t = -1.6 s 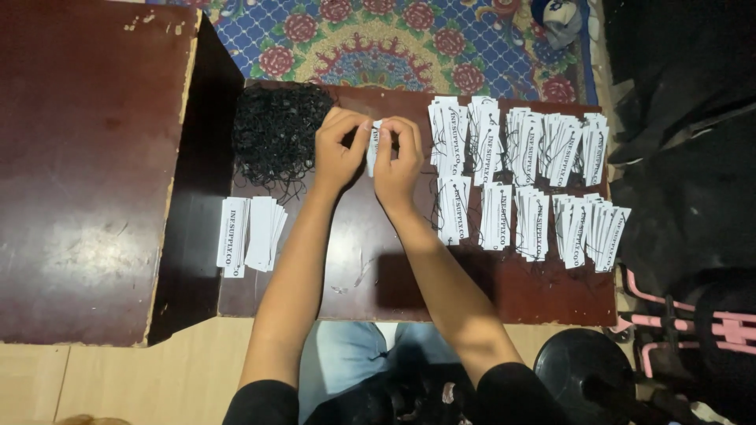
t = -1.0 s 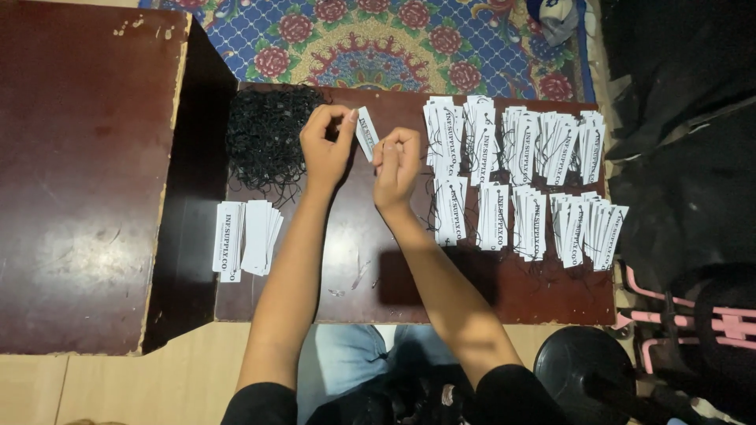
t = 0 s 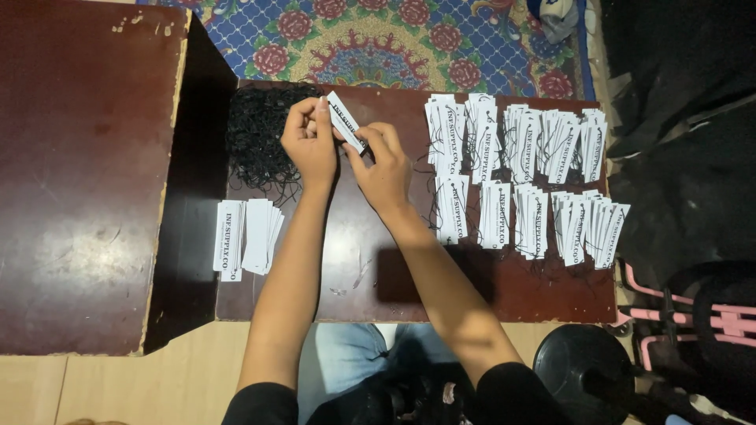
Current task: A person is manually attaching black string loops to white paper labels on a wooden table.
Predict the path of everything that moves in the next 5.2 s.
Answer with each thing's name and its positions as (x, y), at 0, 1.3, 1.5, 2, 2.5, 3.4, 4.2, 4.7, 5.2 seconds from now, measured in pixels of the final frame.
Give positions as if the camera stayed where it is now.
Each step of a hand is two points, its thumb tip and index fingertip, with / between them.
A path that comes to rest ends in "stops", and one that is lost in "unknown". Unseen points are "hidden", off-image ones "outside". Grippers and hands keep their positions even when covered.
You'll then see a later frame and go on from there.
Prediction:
white paper label: (346, 123) (459, 191) (456, 205) stops
black string loop: hidden hidden hidden hidden (329, 152) (361, 132) (363, 130) (346, 132) (315, 145)
left hand: (321, 102)/(324, 103) (338, 103)/(347, 107) (342, 106)/(350, 113) (311, 99)/(324, 105) (293, 96)/(308, 101) (347, 114)/(346, 139) (360, 118)/(348, 158) (336, 108)/(346, 113) (297, 99)/(307, 103)
right hand: (346, 144)/(357, 135) (450, 215)/(459, 206) (451, 225)/(463, 217) (391, 205)/(399, 202) (330, 159)/(335, 158) (377, 134)/(374, 130) (371, 135)/(369, 133) (351, 148)/(345, 154) (333, 183)/(338, 197)

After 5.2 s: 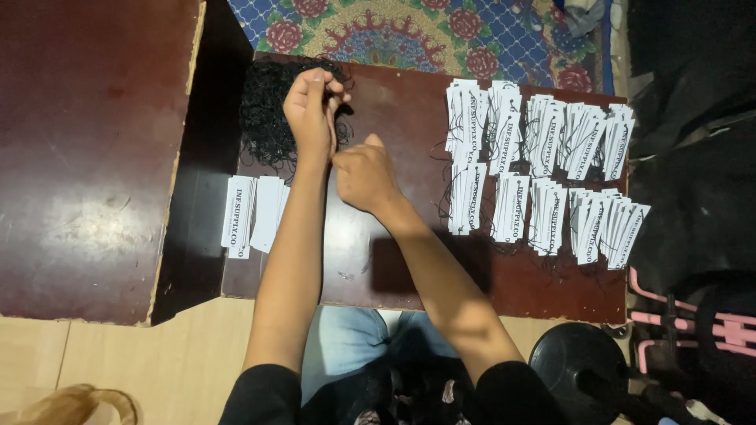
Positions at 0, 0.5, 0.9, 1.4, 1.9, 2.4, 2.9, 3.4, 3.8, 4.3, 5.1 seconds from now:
white paper label: hidden hidden (261, 214) (295, 161) (400, 119) (395, 117) (401, 117) (404, 119) (404, 117) (377, 105) (360, 94)
black string loop: (334, 124) (342, 100) (368, 104) (364, 100) (368, 105) (380, 105) (389, 108) (392, 108) (394, 107) (361, 86) (340, 75)
left hand: (318, 74)/(329, 79) (340, 79)/(343, 87) (366, 96)/(372, 101) (362, 100)/(365, 100) (365, 94)/(369, 101) (382, 103)/(386, 102) (389, 108)/(396, 106) (389, 108)/(394, 105) (392, 108)/(399, 108) (353, 84)/(357, 91) (333, 77)/(339, 78)
right hand: (350, 165)/(354, 179) (299, 189)/(326, 203) (264, 217)/(276, 189) (298, 158)/(283, 142) (392, 116)/(401, 112) (379, 113)/(393, 98) (395, 107)/(396, 101) (402, 113)/(399, 105) (400, 109)/(401, 108) (407, 115)/(406, 115) (371, 122)/(381, 115)

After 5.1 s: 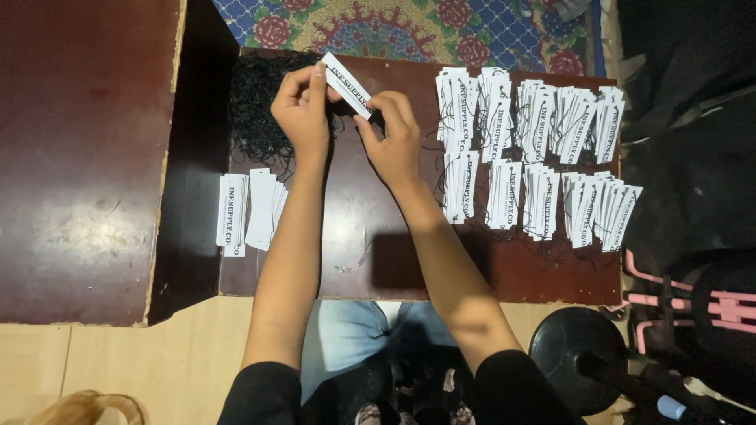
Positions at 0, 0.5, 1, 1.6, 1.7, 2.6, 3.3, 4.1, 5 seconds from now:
white paper label: (346, 86) (382, 98) (565, 199) (543, 200) stops
black string loop: hidden hidden hidden hidden hidden (372, 112) (320, 97) (287, 68) (348, 79)
left hand: (319, 69)/(324, 70) (315, 69)/(335, 81) (345, 72)/(357, 92) (311, 65)/(329, 88) (301, 64)/(321, 87) (366, 86)/(355, 128) (287, 69)/(299, 62) (279, 66)/(279, 47) (346, 77)/(351, 67)
right hand: (359, 114)/(369, 106) (395, 131)/(402, 122) (560, 226)/(568, 224) (513, 208)/(515, 207) (457, 190)/(459, 186) (389, 108)/(378, 117) (382, 132)/(379, 142) (384, 124)/(383, 136) (266, 186)/(262, 167)

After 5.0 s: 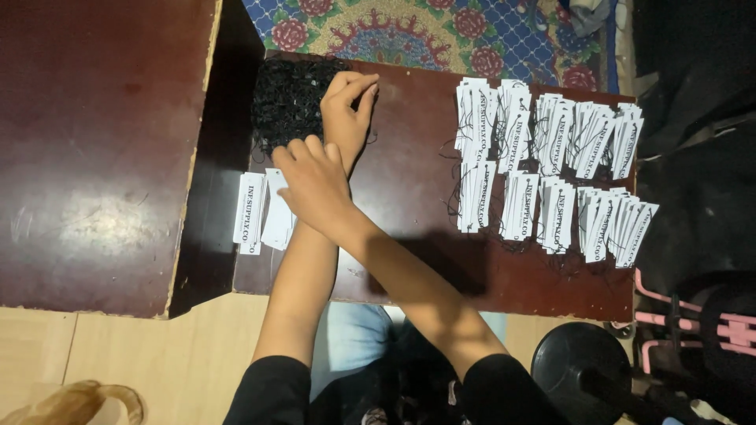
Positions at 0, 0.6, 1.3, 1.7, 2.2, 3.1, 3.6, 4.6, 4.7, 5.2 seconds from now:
white paper label: (280, 203) (426, 123) (413, 116) (413, 118) (415, 117) (388, 126) (376, 107) (421, 101) (468, 117) (618, 229)
black string loop: (376, 87) (379, 94) (397, 103) (398, 104) (402, 100) (397, 106) (361, 82) hidden hidden hidden
left hand: (373, 85)/(379, 75) (378, 89)/(379, 78) (395, 104)/(401, 85) (397, 103)/(395, 75) (401, 106)/(398, 76) (377, 93)/(381, 82) (352, 79)/(349, 73) (363, 78)/(365, 73) (362, 78)/(366, 74) (367, 79)/(372, 81)
right hand: (287, 188)/(286, 169) (434, 106)/(427, 93) (409, 111)/(411, 91) (404, 113)/(413, 93) (410, 111)/(408, 98) (418, 118)/(412, 118) (412, 123)/(415, 120) (424, 136)/(432, 123) (465, 151)/(474, 143) (605, 253)/(614, 249)

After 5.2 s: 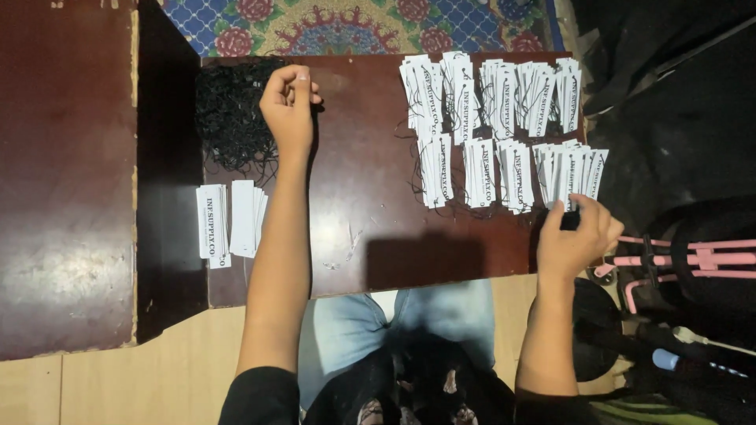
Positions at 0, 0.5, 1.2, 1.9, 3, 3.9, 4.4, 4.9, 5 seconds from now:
black string loop: hidden hidden (296, 115) (317, 94) (341, 87) (307, 105) (294, 109) (327, 93) (336, 97)
left hand: (301, 71)/(308, 73) (283, 70)/(290, 66) (248, 68)/(256, 66) (298, 74)/(309, 81) (297, 69)/(297, 101) (297, 74)/(309, 80) (280, 70)/(291, 71) (326, 92)/(329, 95) (336, 93)/(338, 96)
right hand: (563, 204)/(570, 198) (535, 169)/(539, 165) (315, 126)/(297, 114) (327, 98)/(326, 96) (387, 84)/(390, 88) (319, 129)/(315, 137) (318, 166)/(330, 168) (250, 166)/(260, 170) (236, 191)/(242, 182)

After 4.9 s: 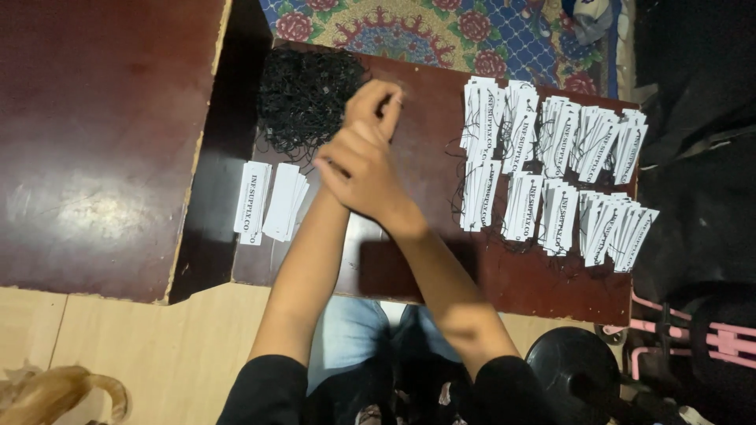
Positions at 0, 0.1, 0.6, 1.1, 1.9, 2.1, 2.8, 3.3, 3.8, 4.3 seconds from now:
white paper label: hidden hidden (290, 179) (442, 106) (423, 113) (423, 112) (422, 111) (404, 108) (387, 103) (395, 99)
black string loop: (399, 97) (404, 102) (399, 95) (399, 92) (409, 101) (410, 99) (419, 103) (393, 86) (372, 75) (381, 75)
left hand: (398, 96)/(400, 99) (406, 98)/(406, 101) (398, 93)/(400, 97) (397, 92)/(402, 95) (409, 100)/(418, 97) (409, 97)/(417, 95) (419, 101)/(426, 103) (385, 79)/(393, 84) (365, 73)/(372, 70) (373, 74)/(378, 69)
right hand: (315, 154)/(322, 159) (293, 174)/(300, 167) (294, 174)/(288, 144) (450, 100)/(442, 87) (414, 107)/(419, 88) (414, 107)/(419, 90) (429, 104)/(426, 102) (432, 123)/(429, 132) (411, 122)/(409, 114) (395, 123)/(401, 114)

